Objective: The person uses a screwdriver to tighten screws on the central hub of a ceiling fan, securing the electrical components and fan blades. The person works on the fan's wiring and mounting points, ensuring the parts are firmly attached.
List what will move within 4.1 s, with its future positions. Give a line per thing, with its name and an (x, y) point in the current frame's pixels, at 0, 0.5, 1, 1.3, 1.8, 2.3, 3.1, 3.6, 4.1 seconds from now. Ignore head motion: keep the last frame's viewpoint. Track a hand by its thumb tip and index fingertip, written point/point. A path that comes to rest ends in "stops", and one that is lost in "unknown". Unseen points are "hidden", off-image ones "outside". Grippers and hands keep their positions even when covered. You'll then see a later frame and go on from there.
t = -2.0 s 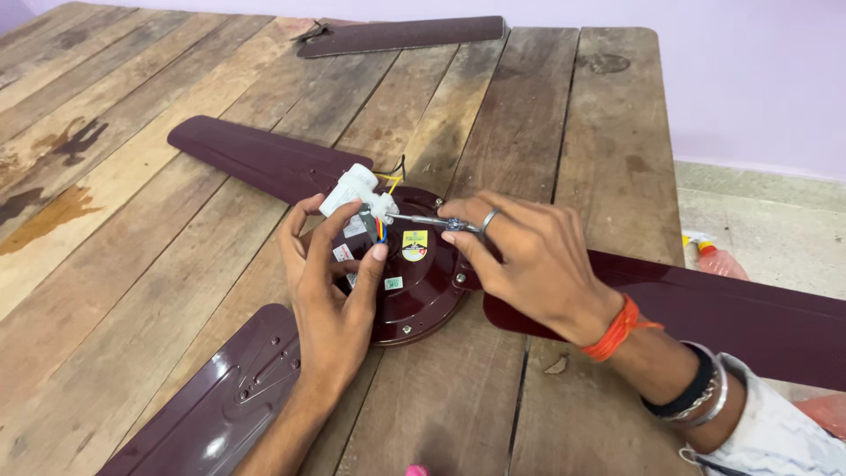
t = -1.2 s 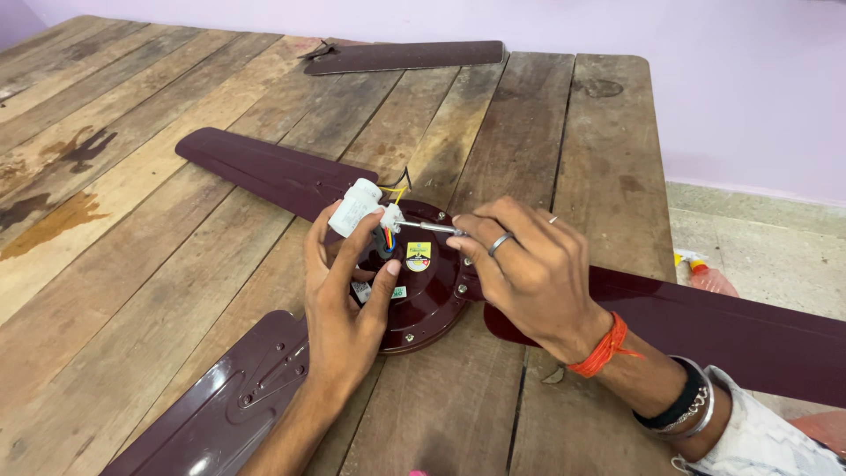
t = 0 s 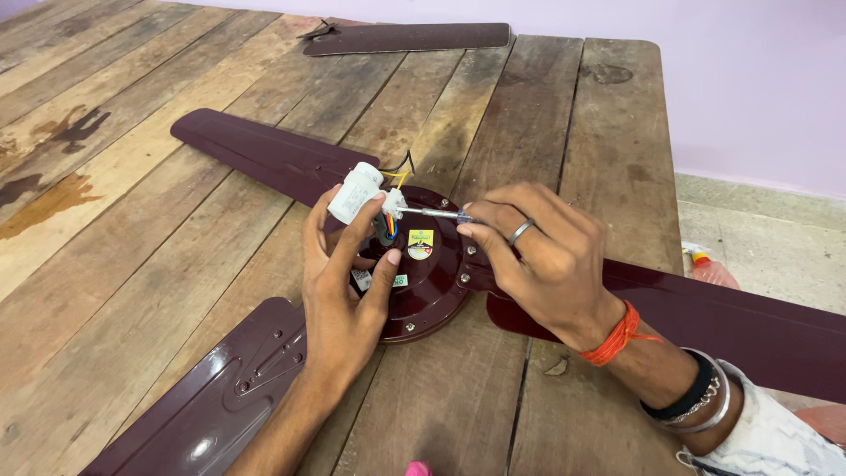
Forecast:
right hand: (465, 223)/(475, 211) (465, 225)/(471, 215) (461, 228)/(464, 220) (456, 232)/(463, 212) (463, 223)/(468, 206) (460, 228)/(467, 217) (454, 244)/(465, 218) (455, 244)/(462, 216) (466, 237)/(463, 219)

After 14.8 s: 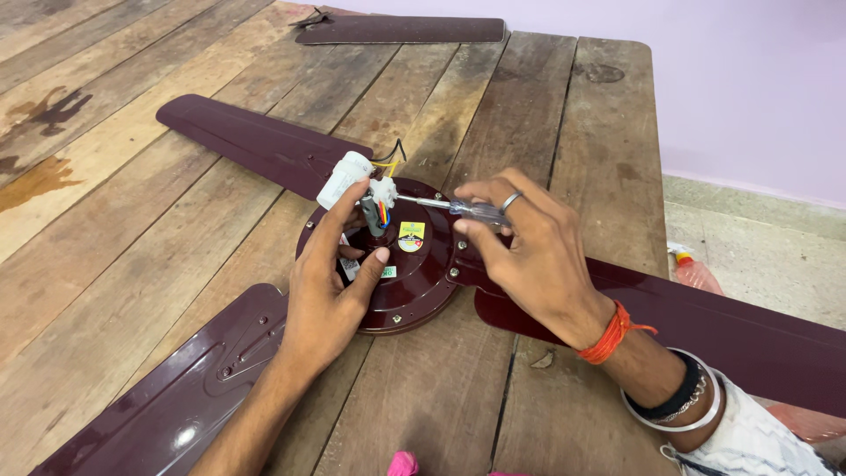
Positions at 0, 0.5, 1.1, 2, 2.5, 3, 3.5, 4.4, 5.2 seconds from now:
clear-handled tester screwdriver: (455, 206) (452, 212) (454, 211) (455, 212) (455, 208) (466, 210) (453, 211) (442, 245) (437, 244)
white fan capacitor with wired terminal block: (352, 182) (351, 181) (351, 182) (351, 180) (353, 181) (357, 182) (358, 181) (390, 192) (389, 186)
left hand: (386, 253)/(363, 181) (386, 253)/(361, 181) (385, 252)/(362, 182) (385, 252)/(361, 179) (388, 253)/(364, 180) (363, 236)/(309, 162) (372, 244)/(367, 209) (377, 244)/(349, 181) (369, 236)/(349, 194)
right hand: (462, 222)/(465, 198) (453, 235)/(462, 199) (460, 222)/(466, 203) (457, 221)/(460, 195) (464, 219)/(467, 202) (476, 204)/(476, 198) (462, 213)/(462, 200) (453, 241)/(452, 233) (443, 257)/(448, 244)

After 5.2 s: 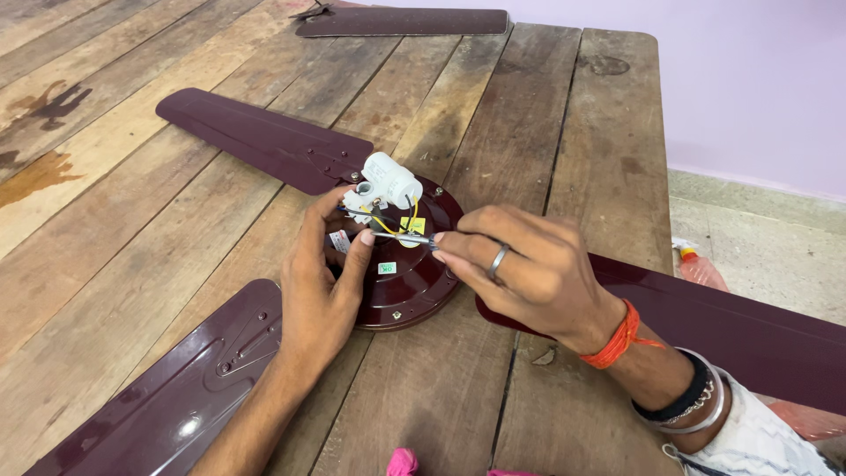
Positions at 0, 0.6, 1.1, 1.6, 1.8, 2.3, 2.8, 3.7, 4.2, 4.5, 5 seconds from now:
left hand: (367, 233)/(347, 190) (367, 235)/(350, 196) (349, 223)/(350, 203) (355, 226)/(353, 202) (355, 225)/(354, 204) (356, 226)/(353, 202) (361, 227)/(353, 202) (359, 225)/(355, 203) (357, 225)/(354, 202) (360, 230)/(353, 207) (363, 229)/(354, 204)
right hand: (442, 254)/(447, 241) (465, 265)/(446, 253) (454, 258)/(449, 252) (448, 256)/(447, 247) (448, 257)/(444, 250) (434, 255)/(438, 235) (436, 257)/(443, 230) (435, 252)/(447, 237) (436, 246)/(447, 230) (435, 248)/(450, 239) (443, 235)/(451, 234)

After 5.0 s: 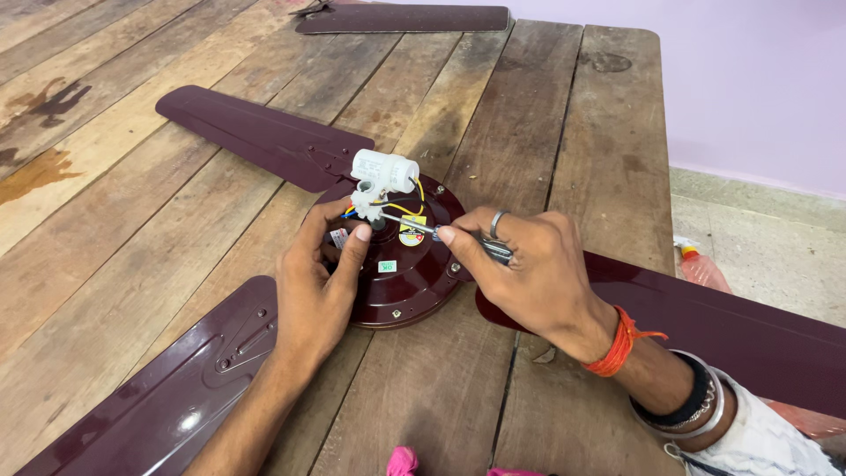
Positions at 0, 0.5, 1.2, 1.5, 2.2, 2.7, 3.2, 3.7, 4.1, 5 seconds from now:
clear-handled tester screwdriver: (442, 234) (447, 226) (453, 198) (453, 195) (481, 170) (457, 203) (460, 206) (456, 209) (441, 223) (447, 224)
white fan capacitor with wired terminal block: (382, 175) (380, 175) (373, 170) (370, 171) (360, 172) (356, 173) stops
left hand: (366, 227)/(357, 202) (370, 231)/(357, 204) (396, 252)/(377, 183) (396, 252)/(379, 183) (395, 253)/(380, 182) (397, 258)/(378, 178) (397, 257)/(378, 180) (394, 256)/(378, 179) stops
right hand: (446, 233)/(454, 232) (458, 225)/(461, 218) (481, 199)/(461, 189) (467, 199)/(456, 185) (487, 174)/(492, 162) (469, 209)/(470, 199) (470, 213)/(474, 203) (470, 215)/(469, 204) (470, 238)/(448, 216) (447, 234)/(458, 215)

